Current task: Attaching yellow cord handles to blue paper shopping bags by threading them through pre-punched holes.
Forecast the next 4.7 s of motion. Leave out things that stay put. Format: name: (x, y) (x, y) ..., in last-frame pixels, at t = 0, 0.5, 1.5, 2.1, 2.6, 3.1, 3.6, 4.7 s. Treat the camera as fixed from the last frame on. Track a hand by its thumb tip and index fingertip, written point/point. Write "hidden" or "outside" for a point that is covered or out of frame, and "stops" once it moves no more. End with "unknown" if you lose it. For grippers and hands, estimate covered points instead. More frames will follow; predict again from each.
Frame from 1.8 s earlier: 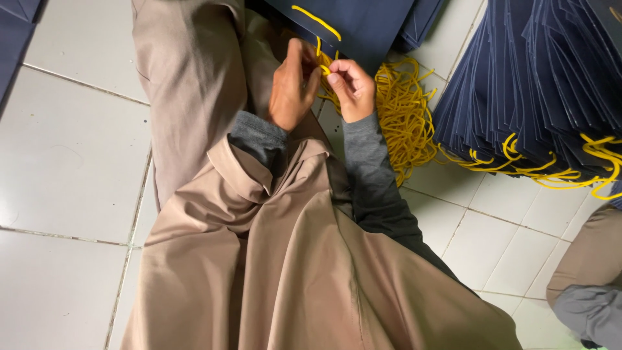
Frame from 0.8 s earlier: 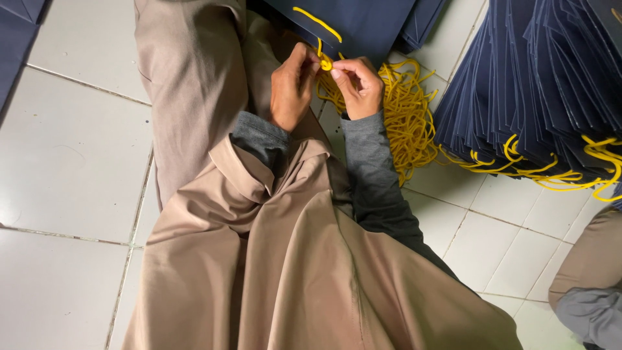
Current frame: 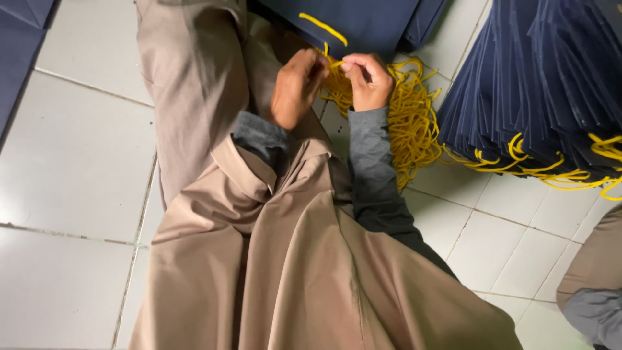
navy blue paper shopping bag: (350, 21) (363, 10) (352, 3) (348, 2) outside (347, 4) (353, 4) (350, 13)
yellow cord handle: (326, 31) (338, 18) (354, 2) outside outside outside (339, 27) (332, 26)
left hand: (326, 71)/(324, 61) (301, 35)/(304, 1) outside outside (307, 3)/outside (306, 32)/(317, 25) (318, 30)/(331, 21) (298, 49)/(298, 40)
right hand: (347, 64)/(347, 58) (361, 62)/(363, 61) (362, 56)/(373, 0) (368, 27)/(370, 19) (364, 31)/outside (405, 2)/outside (342, 66)/(349, 42) (310, 46)/(313, 41)

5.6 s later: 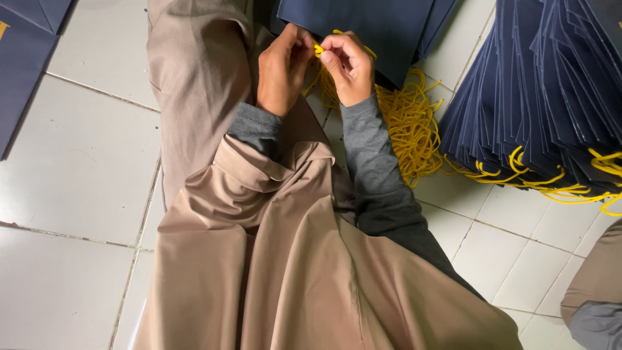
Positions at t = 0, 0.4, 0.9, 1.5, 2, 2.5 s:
navy blue paper shopping bag: (360, 24) (358, 24) (358, 24) (355, 24) (350, 20) (348, 15)
left hand: (308, 54)/(308, 49) (313, 51)/(311, 47) (306, 47)/(307, 46) (316, 58)/(316, 49) (304, 69)/(305, 61) (332, 40)/(330, 32)
right hand: (321, 55)/(323, 51) (319, 57)/(325, 47) (330, 51)/(325, 38) (331, 48)/(329, 43) (344, 58)/(340, 32) (349, 44)/(350, 30)

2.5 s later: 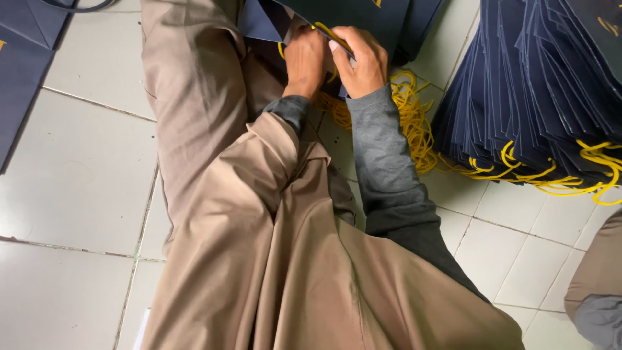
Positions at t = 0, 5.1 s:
left hand: (321, 42)/(319, 34) (598, 91)/(591, 73)
right hand: (337, 46)/(337, 31) outside

